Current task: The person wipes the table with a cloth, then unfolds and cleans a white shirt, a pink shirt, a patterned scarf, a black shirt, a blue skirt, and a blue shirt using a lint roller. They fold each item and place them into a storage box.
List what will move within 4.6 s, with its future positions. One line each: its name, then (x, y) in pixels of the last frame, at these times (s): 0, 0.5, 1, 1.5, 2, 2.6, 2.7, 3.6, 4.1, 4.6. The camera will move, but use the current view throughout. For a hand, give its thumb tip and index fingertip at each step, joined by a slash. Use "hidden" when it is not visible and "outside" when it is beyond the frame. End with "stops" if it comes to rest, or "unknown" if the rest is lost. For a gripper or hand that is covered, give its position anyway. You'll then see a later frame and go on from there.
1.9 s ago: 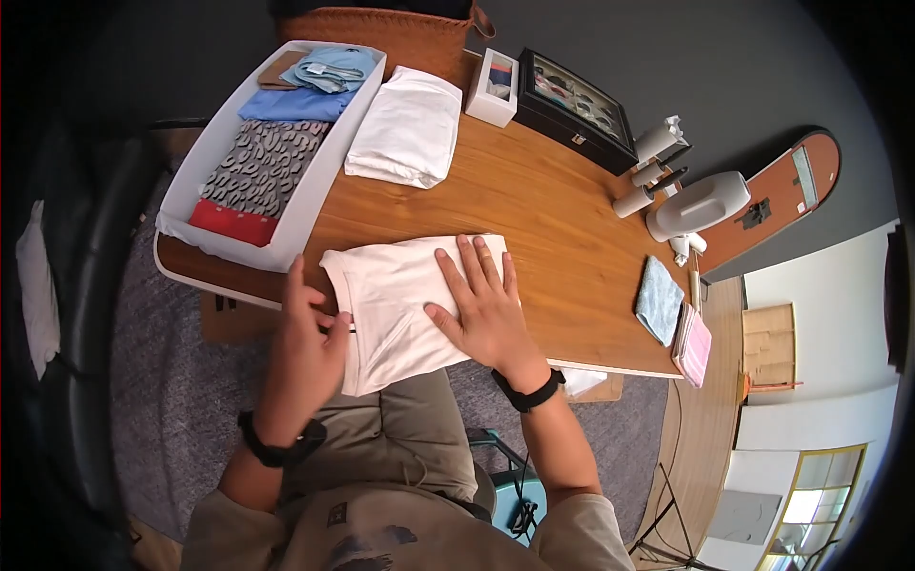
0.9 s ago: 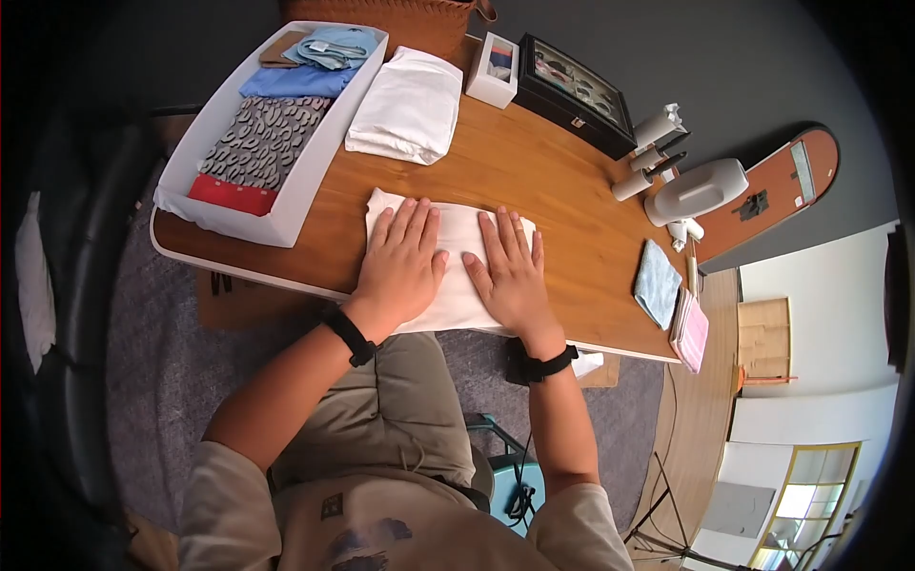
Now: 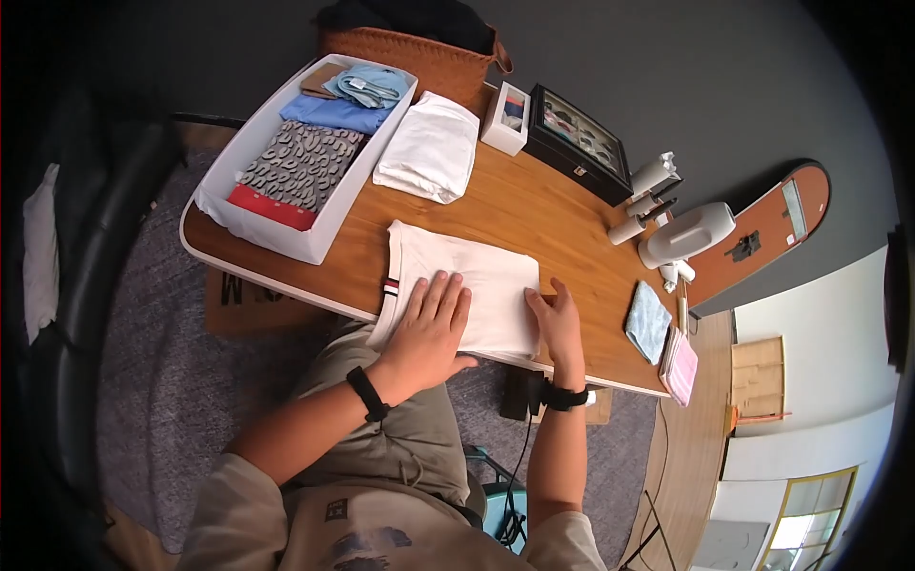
pale pink folded shirt: (465, 290) (507, 308) (492, 321) (479, 287) (476, 270) (480, 286) (482, 292) (457, 398) (451, 420) (440, 439)
left hand: (469, 353)/(467, 292) (494, 385)/(489, 293) (451, 291)/(475, 280) (470, 283)/(470, 245) (465, 253)/(466, 242) (454, 238)/(469, 250) (448, 241)/(467, 253) (440, 425)/(449, 388) (432, 442)/(440, 412) (425, 452)/(435, 426)
right hand: (528, 288)/(550, 280) (565, 311)/(562, 283) (526, 316)/(521, 286) (517, 306)/(546, 277) (422, 317)/(473, 266) (490, 298)/(530, 255) (521, 286)/(550, 261) (477, 375)/(492, 371) (483, 379)/(483, 383) (466, 407)/(465, 397)

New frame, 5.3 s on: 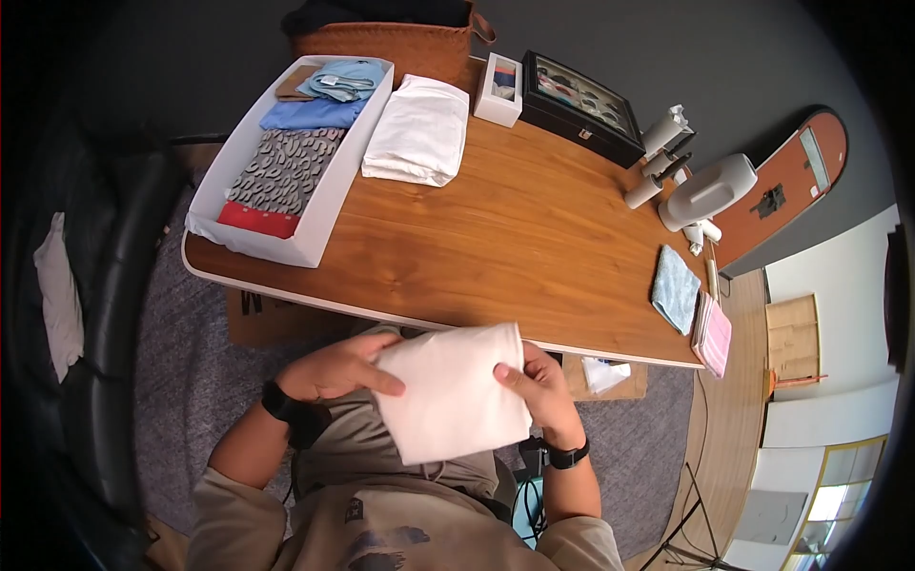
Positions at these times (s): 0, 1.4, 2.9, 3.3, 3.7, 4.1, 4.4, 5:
pale pink folded shirt: (452, 393) (414, 127) (428, 125) stops
grey patterned scarf with red border: (282, 178) (282, 178) (282, 178) (291, 164) (279, 181) (245, 141) (371, 160) (506, 291)
left hand: (406, 387)/(425, 353) (415, 144)/(416, 147) (237, 209)/(229, 191) (328, 179)/(300, 141) (283, 161)/(285, 141) (222, 119)/(244, 93) (318, 127)/(349, 108) (493, 265)/(489, 225)
right hand: (493, 369)/(485, 355) (413, 100)/(418, 77) (452, 291)/(463, 254) (458, 289)/(470, 253) (461, 289)/(473, 254) (461, 289)/(472, 253) (515, 269)/(482, 246) (546, 304)/(552, 265)

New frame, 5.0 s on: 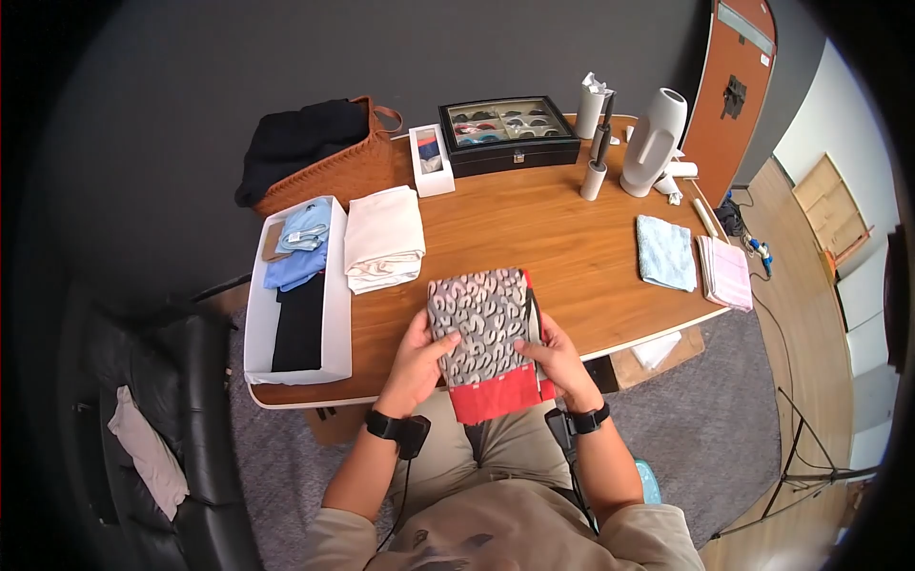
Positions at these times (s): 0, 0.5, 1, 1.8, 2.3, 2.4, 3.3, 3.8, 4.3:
white lint roller with dark handle: (593, 180) (593, 180) (593, 180) (593, 180) (597, 191) (595, 195) (475, 310) (544, 281) (473, 334)
left hand: (456, 335)/(447, 302) (467, 384)/(459, 345) (446, 376)/(435, 350) (437, 356)/(432, 322) (435, 360)/(429, 334) (435, 362)/(428, 333) (437, 367)/(417, 330) stops
right hand: (513, 344)/(511, 308) (514, 350)/(524, 335) (525, 329)/(527, 312) (609, 139)/(620, 118) (611, 180)/(623, 181) (610, 205)/(620, 212) (488, 375)/(482, 335) (543, 337)/(545, 303) (491, 396)/(483, 358)

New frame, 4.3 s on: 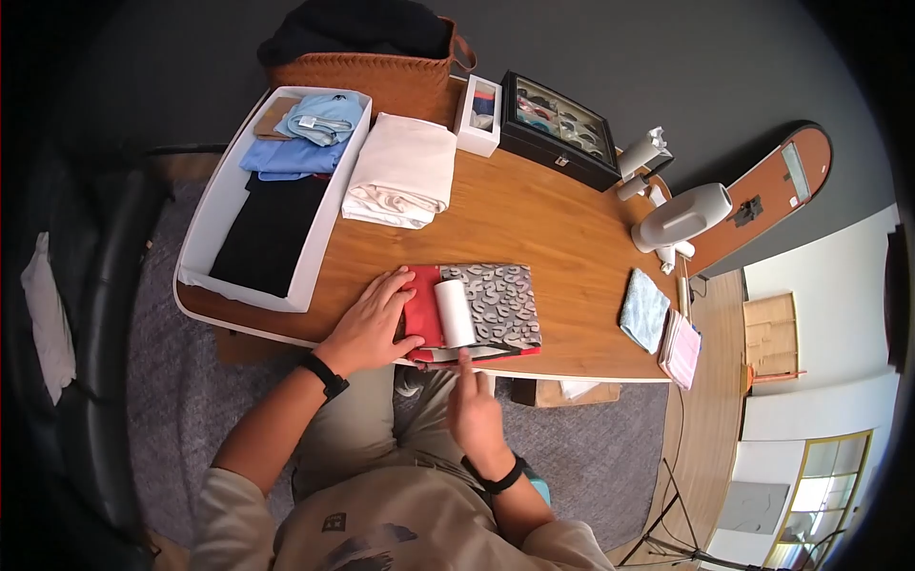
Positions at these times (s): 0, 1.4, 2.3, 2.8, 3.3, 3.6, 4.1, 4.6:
grey patterned scarf with red border: (472, 311) (472, 311) (472, 311) (472, 311) (478, 311) (474, 305) (474, 300) (435, 314)
white lint roller with dark handle: (455, 314) (518, 322) (452, 307) (444, 335) (600, 327) (598, 336) (566, 334) (538, 331)
left hand: (418, 340)/(411, 292) (418, 339)/(413, 290) (418, 340)/(413, 291) (418, 340)/(412, 291) (458, 357)/(464, 312) (479, 356)/(484, 337) (456, 245)/(464, 248) (375, 272)/(384, 274)
right hand: (463, 389)/(473, 349) (513, 389)/(524, 355) (474, 378)/(480, 339) (470, 406)/(476, 366) (578, 384)/(596, 357) (575, 393)/(593, 367) (547, 396)/(563, 367) (535, 394)/(546, 360)

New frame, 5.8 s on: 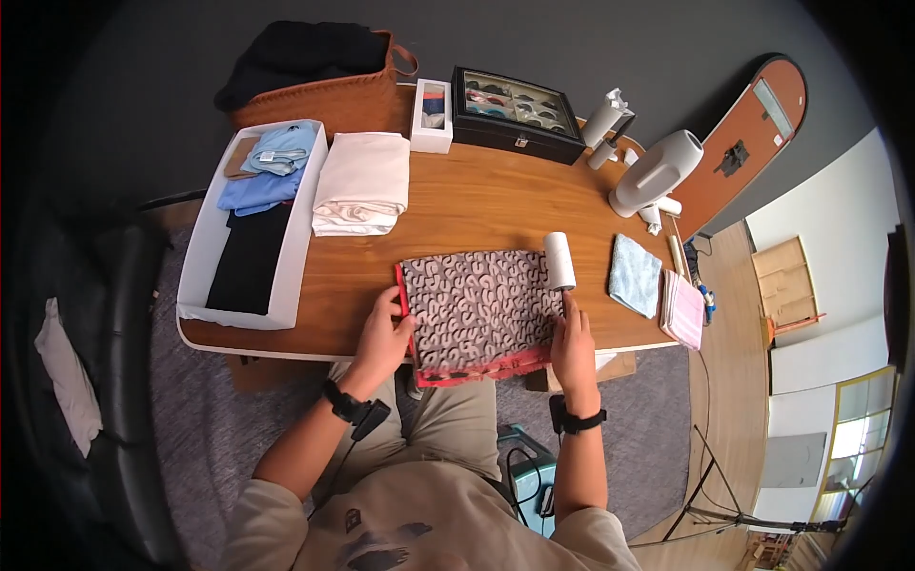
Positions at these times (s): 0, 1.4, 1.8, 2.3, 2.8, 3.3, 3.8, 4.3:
white lint roller with dark handle: (559, 261) (565, 280) (426, 313) (431, 311) (480, 304) (554, 302) (522, 307) (445, 341)
left hand: (411, 318)/(398, 288) (429, 346)/(403, 278) (426, 356)/(404, 284) (427, 356)/(404, 285) unknown
right hand: (557, 322)/(565, 293) (546, 353)/(562, 316) (442, 390)/(442, 345) (444, 386)/(446, 343) (482, 374)/(492, 334) (545, 365)/(560, 328) (520, 385)/(531, 344) (453, 416)/(456, 374)

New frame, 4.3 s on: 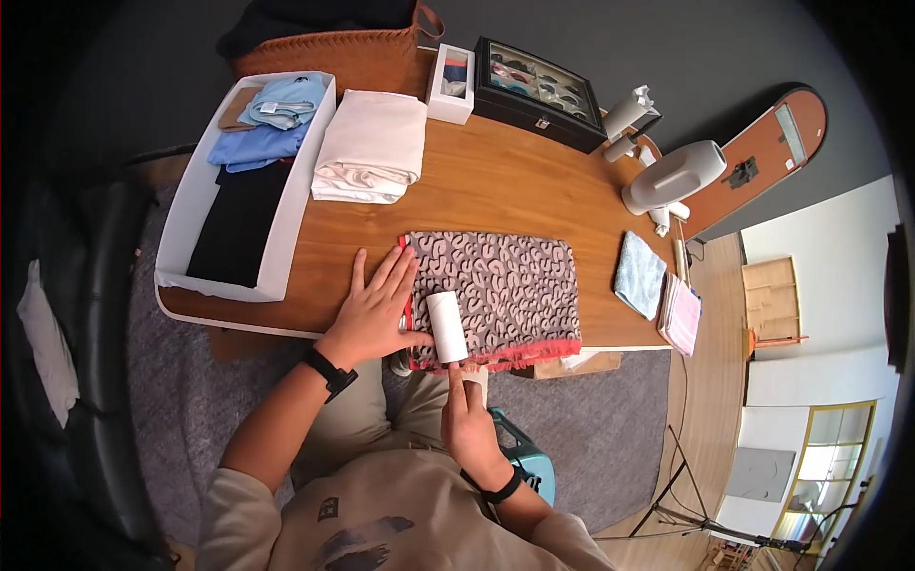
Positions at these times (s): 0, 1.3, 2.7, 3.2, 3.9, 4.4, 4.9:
white lint roller with dark handle: (448, 327) (493, 322) (570, 326) (590, 334) (467, 248) (437, 249) (438, 248)
right hand: (450, 407)/(458, 364) (485, 394)/(505, 355) (550, 384)/(571, 354) (568, 386)/(590, 359) (470, 333)/(479, 290) (446, 318)/(452, 281) (446, 317)/(453, 280)

